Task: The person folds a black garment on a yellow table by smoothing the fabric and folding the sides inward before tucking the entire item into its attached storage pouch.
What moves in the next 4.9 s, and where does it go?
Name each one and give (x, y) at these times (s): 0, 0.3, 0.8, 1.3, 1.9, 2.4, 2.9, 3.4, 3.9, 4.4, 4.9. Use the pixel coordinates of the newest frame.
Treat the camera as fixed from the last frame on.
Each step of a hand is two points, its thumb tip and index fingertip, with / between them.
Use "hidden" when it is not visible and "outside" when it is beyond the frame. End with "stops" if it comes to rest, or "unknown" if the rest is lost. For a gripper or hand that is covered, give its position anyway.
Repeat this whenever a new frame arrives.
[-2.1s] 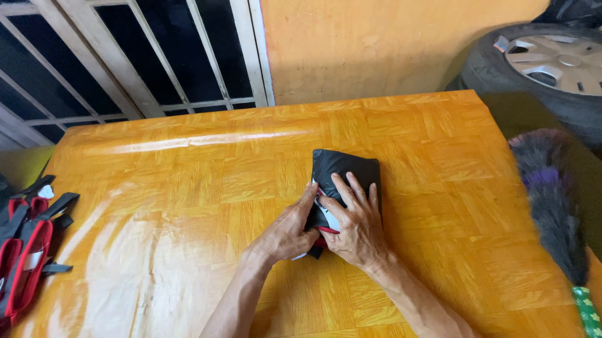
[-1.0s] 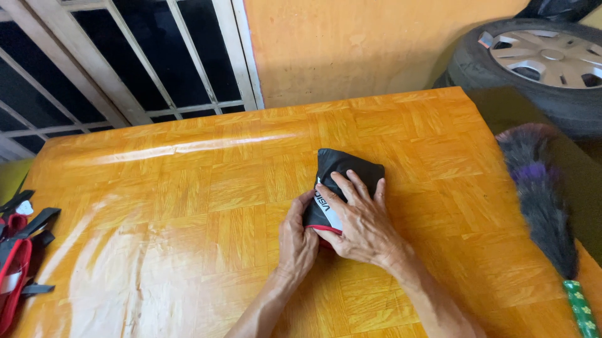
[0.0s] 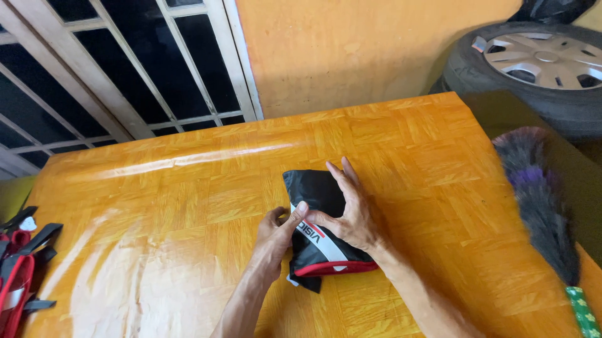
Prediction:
black pouch with red zipper: (328, 223) (309, 229) (316, 231) (321, 233) (320, 241) (326, 251) (325, 250) (324, 250) (315, 245) (314, 232) (301, 218)
left hand: (302, 205)/(288, 208) (304, 203)/(288, 200) (310, 209)/(286, 198) (286, 199)/(288, 194) (286, 200)/(284, 199) (295, 214)/(291, 207) (278, 218)/(284, 207) (291, 211)/(285, 196) (287, 206)/(285, 194) (290, 196)/(288, 197) (251, 197)/(277, 179)
right hand: (307, 214)/(329, 164) (311, 196)/(334, 170) (305, 206)/(319, 190) (312, 194)/(327, 179) (299, 200)/(329, 168) (299, 228)/(338, 172) (300, 227)/(295, 201) (295, 221)/(303, 190) (291, 225)/(289, 204) (301, 200)/(323, 196) (296, 204)/(315, 176)

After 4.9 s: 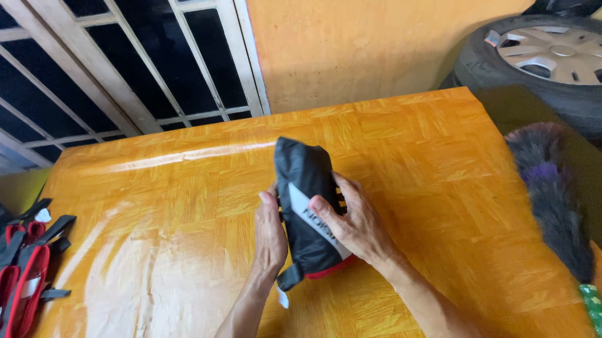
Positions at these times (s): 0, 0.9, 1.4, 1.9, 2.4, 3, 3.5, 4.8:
black pouch with red zipper: (312, 210) (319, 232) (319, 232) (313, 227) (309, 211) (320, 193) (319, 192) (332, 203)
left hand: (263, 189)/(288, 171) (317, 202)/(298, 194) (313, 207)/(279, 163) (319, 217)/(314, 186) (307, 203)/(295, 184) (321, 223)/(327, 200) (310, 215)/(316, 204) (324, 212)/(313, 214)
right hand: (307, 196)/(326, 169) (313, 191)/(328, 196) (326, 183)/(347, 170) (304, 214)/(310, 182) (310, 244)/(304, 191) (338, 213)/(321, 194) (331, 213)/(322, 198) (321, 176)/(339, 162)

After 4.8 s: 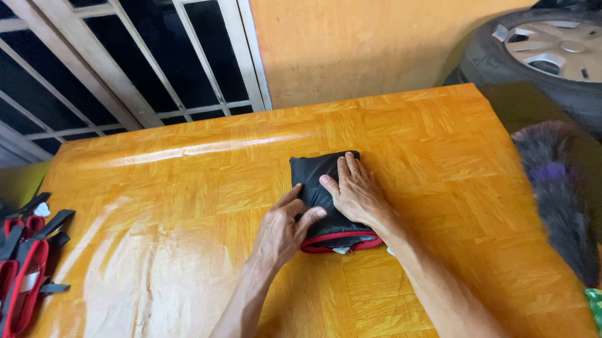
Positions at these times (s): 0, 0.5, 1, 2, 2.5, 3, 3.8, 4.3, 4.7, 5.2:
black pouch with red zipper: (332, 202) (329, 203) (328, 203) (332, 202) (337, 201) (336, 201) (341, 206) (345, 199) (337, 202) (337, 203)
left hand: (323, 211)/(312, 213) (342, 182)/(335, 165) (344, 183)/(327, 160) (349, 198)/(327, 161) (320, 185)/(313, 183) (335, 186)/(325, 167) (328, 184)/(315, 182) (362, 207)/(332, 152) (361, 232)/(329, 172) (353, 235)/(323, 172)
right hand: (321, 174)/(339, 160) (335, 188)/(337, 162) (330, 188)/(338, 158) (335, 171)/(364, 167) (332, 175)/(324, 172) (331, 182)/(337, 163) (342, 166)/(350, 155) (348, 166)/(360, 146) (338, 180)/(336, 159) (332, 187)/(326, 166)

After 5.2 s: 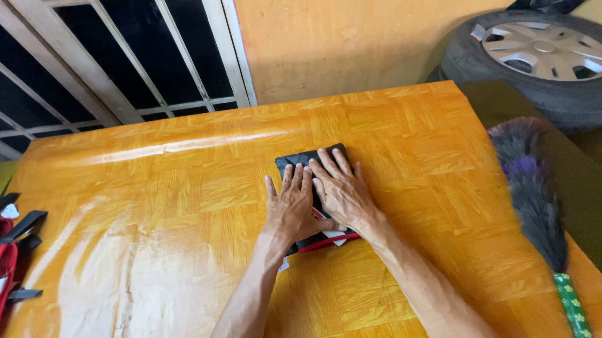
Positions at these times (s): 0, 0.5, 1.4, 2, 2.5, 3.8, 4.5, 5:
left hand: (338, 230)/(308, 168) (339, 224)/(305, 165) (338, 247)/(329, 228) (326, 229)/(334, 225) (327, 236)/(325, 233) (310, 206)/(299, 191) (319, 222)/(315, 210) (322, 224)/(321, 218)
right hand: (317, 183)/(311, 162) (311, 179)/(307, 164) (342, 225)/(340, 220) (340, 220)/(340, 226) (337, 222)/(346, 233) (311, 198)/(313, 169) (324, 224)/(314, 213) (330, 218)/(329, 216)

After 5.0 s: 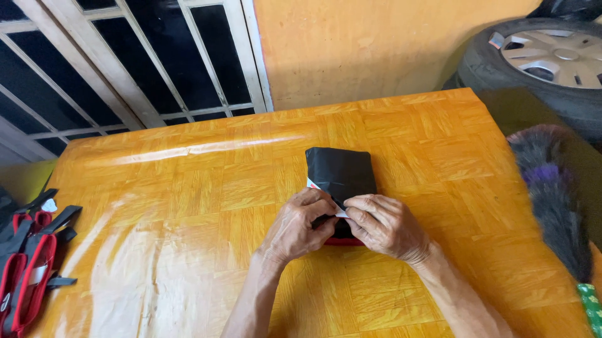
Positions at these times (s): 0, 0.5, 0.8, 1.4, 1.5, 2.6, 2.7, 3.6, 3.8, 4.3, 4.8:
black pouch with red zipper: (341, 194) (342, 194) (341, 195) (346, 183) (351, 185) (342, 183) (342, 181) (342, 177) stops
left hand: (339, 221)/(338, 216) (338, 216)/(339, 214) (339, 221)/(336, 218) (329, 204)/(311, 190) (335, 213)/(326, 199) (331, 208)/(302, 195) (333, 205)/(311, 194) (335, 203)/(299, 193) (334, 202)/(302, 192) (333, 203)/(305, 194) (332, 205)/(310, 196)
right hand: (347, 215)/(346, 213) (349, 212)/(349, 213) (348, 214)/(347, 218) (410, 159)/(369, 158) (428, 166)/(365, 163) (332, 222)/(344, 223) (323, 234)/(346, 239) (337, 226)/(346, 227) (337, 225)/(340, 224) (331, 226)/(327, 225) (333, 225)/(339, 233)

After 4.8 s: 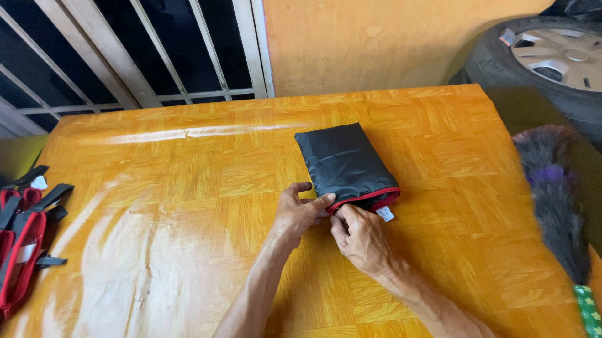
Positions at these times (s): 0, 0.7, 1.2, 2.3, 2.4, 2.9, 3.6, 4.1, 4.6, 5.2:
left hand: (335, 196)/(311, 187) (331, 207)/(315, 192) (335, 205)/(310, 184) (324, 203)/(302, 180) (321, 203)/(307, 180) (340, 205)/(338, 208) (337, 203)/(333, 210) (346, 208)/(340, 211) (346, 217)/(344, 210) (344, 209)/(345, 216)
right hand: (334, 217)/(341, 225) (339, 222)/(346, 229) (345, 214)/(347, 220) (350, 222)/(354, 230) (351, 217)/(353, 225) (360, 219)/(359, 223) (374, 220)/(380, 230) (362, 218)/(373, 227) stops

